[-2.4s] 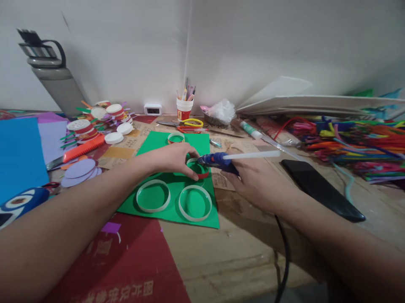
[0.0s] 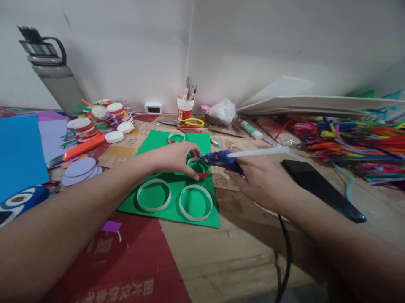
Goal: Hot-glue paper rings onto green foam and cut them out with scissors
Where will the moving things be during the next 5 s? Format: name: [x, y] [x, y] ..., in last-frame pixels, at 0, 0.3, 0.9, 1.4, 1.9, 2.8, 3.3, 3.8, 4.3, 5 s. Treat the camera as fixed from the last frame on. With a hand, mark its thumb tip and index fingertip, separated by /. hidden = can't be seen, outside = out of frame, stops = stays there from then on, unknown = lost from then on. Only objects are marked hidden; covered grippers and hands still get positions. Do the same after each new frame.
right hand: [229, 166]/[229, 168] [229, 167]/[227, 167] [226, 167]/[223, 165] [222, 167]/[217, 162] [223, 167]/[216, 161] [228, 167]/[227, 169] [229, 168]/[230, 172] [231, 169]/[233, 174] [231, 171]/[232, 176] [229, 170]/[229, 175]

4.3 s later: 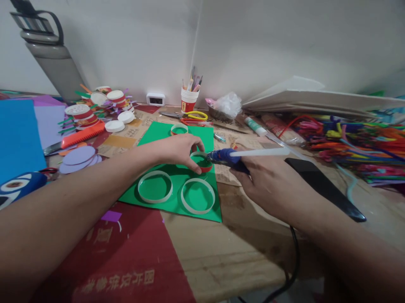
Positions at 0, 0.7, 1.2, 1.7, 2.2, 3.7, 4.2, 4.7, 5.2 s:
right hand: [235, 165]/[236, 170] [234, 165]/[232, 170] [236, 166]/[235, 172] [235, 166]/[232, 169] [232, 164]/[226, 159] [228, 163]/[227, 161] [227, 162]/[224, 158] [234, 165]/[234, 166] [232, 166]/[233, 168]

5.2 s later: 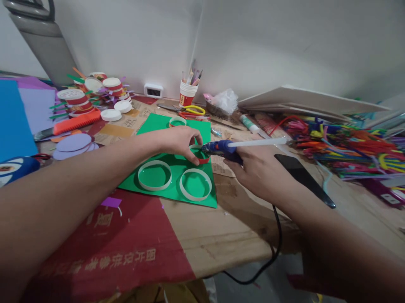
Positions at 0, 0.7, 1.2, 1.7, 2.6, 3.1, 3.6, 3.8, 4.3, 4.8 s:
blue hot glue gun: [225, 148] [229, 149] [230, 140] [230, 144] [229, 144] [227, 145] [226, 146] [225, 146] [228, 146] [224, 146]
right hand: [228, 158]/[228, 160] [231, 158]/[232, 161] [229, 152]/[228, 151] [231, 154]/[230, 155] [230, 154]/[229, 153] [228, 155]/[225, 152] [228, 155]/[224, 153] [225, 154]/[221, 152] [230, 156]/[225, 153] [224, 154]/[220, 151]

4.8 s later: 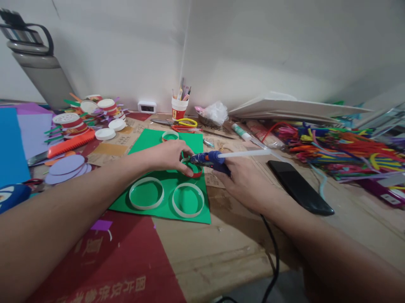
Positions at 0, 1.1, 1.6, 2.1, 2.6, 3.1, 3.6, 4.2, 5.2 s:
blue hot glue gun: [215, 159] [217, 159] [214, 160] [221, 161] [221, 159] [220, 158] [218, 160] [217, 162] [226, 153]
right hand: [216, 167]/[212, 164] [219, 168]/[216, 164] [216, 168]/[211, 165] [223, 169]/[224, 171] [221, 168]/[219, 166] [221, 167]/[217, 167] [223, 168]/[218, 166] [223, 169]/[215, 165] [220, 164]/[221, 162]

